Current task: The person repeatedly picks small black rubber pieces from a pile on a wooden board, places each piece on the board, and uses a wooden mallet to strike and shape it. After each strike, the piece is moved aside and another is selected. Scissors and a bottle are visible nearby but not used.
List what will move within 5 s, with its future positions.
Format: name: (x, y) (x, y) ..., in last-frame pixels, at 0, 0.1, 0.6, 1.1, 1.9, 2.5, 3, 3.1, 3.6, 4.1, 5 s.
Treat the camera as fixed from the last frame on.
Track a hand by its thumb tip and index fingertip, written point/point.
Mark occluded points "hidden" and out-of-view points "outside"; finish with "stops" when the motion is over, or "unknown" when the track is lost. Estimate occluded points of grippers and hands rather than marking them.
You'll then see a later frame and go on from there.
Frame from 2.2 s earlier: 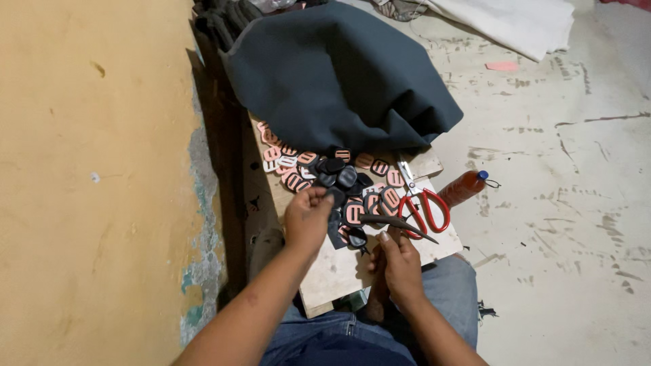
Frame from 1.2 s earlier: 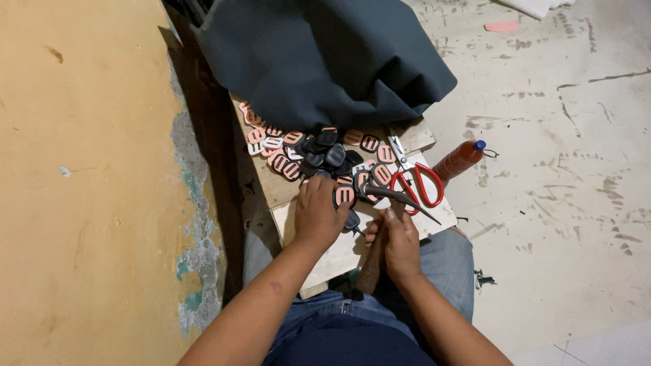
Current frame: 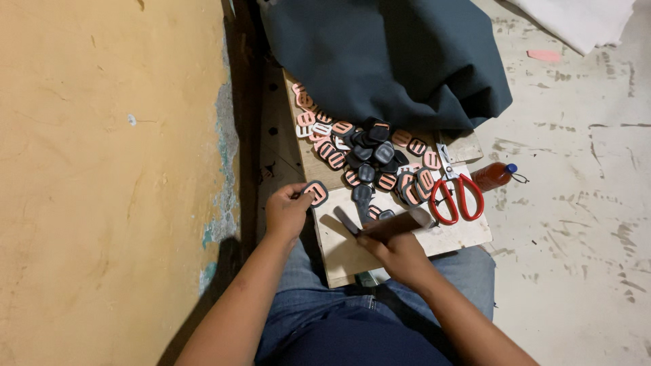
wooden-handled hammer: (387, 227) (375, 204) (300, 154) (306, 161) (321, 162) (325, 161) (314, 164) (315, 160) (320, 160) stops
right hand: (361, 240)/(360, 232) (358, 226)/(361, 224) (315, 180)/(322, 167) (321, 189)/(329, 177) (332, 194)/(340, 180) stops

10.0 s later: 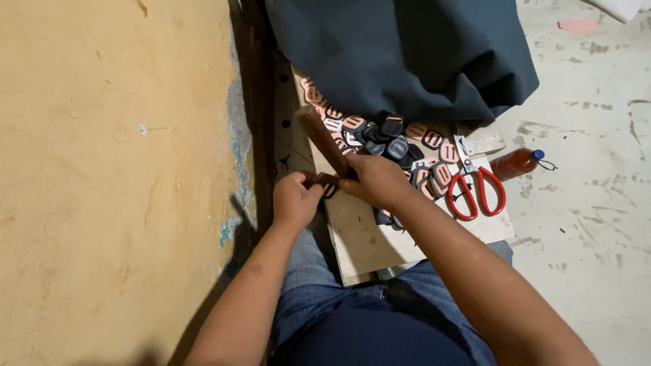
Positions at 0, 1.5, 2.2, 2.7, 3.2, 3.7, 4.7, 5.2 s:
wooden-handled hammer: (330, 149) (345, 158) (335, 156) (331, 150) (329, 148) (340, 150) (321, 155) (317, 151)

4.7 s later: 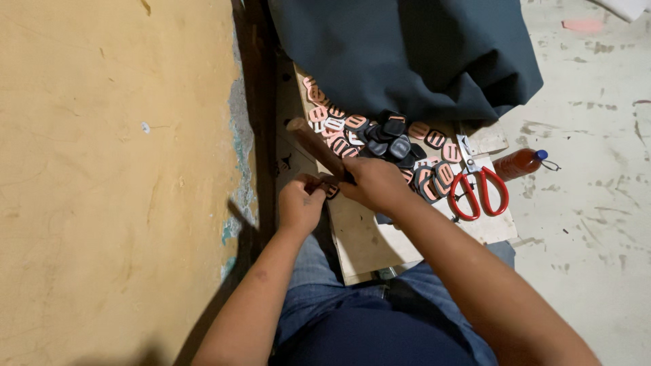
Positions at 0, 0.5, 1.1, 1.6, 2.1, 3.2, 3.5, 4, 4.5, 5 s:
wooden-handled hammer: (323, 155) (319, 150) (392, 175) (383, 233) (375, 217) (358, 205) (359, 204) (358, 205) (361, 209) (400, 255)
right hand: (342, 187)/(349, 175) (339, 183)/(345, 169) (375, 197)/(375, 181) (403, 217)/(381, 203) (351, 217)/(361, 200) (339, 201)/(351, 197) (340, 199)/(352, 194) (340, 200)/(352, 200) (344, 207)/(358, 210) (382, 250)/(383, 250)

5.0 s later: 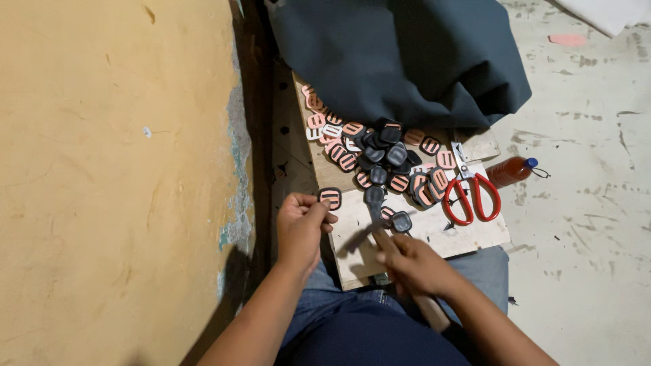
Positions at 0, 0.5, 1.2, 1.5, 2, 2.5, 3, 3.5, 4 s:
wooden-handled hammer: (397, 260) (402, 269) (408, 268) (409, 263) (471, 252) (449, 260) (495, 240) (447, 233) (465, 246)
black and pink buckle piece: (330, 198) (362, 215) (371, 226) (365, 222) (375, 232) (378, 209) (383, 232) (394, 242) (377, 235)
left hand: (326, 200)/(318, 199) (361, 226)/(353, 208) (379, 232)/(377, 224) (370, 222)/(375, 221) (380, 228)/(386, 230) (391, 209)/(392, 206) (396, 235)/(398, 236) (402, 246)/(403, 238) (392, 233)/(396, 231)
right hand: (379, 255)/(380, 256) (383, 270)/(407, 271) (397, 249)/(406, 241) (397, 274)/(411, 267) (462, 259)/(458, 247) (436, 264)/(434, 261) (482, 247)/(471, 245) (421, 247)/(426, 233) (458, 242)/(446, 246)

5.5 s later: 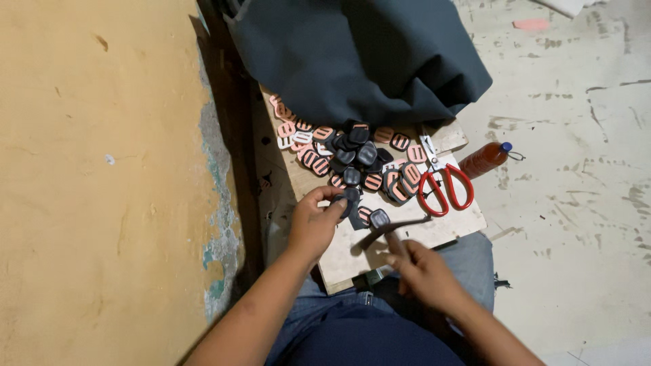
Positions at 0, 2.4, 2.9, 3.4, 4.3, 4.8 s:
wooden-handled hammer: (402, 254) (388, 265) (388, 265) (388, 265) (388, 265) (392, 257)
black and pink buckle piece: (344, 201) (356, 173) stops
black and pink buckle piece: (411, 174) (411, 174) (411, 174) (412, 173) (360, 217) (298, 205)
left hand: (345, 203)/(344, 194) (330, 187)/(324, 188) (359, 211)/(355, 208) (352, 212)/(345, 211) (349, 206)/(363, 203) (301, 204)/(298, 196)

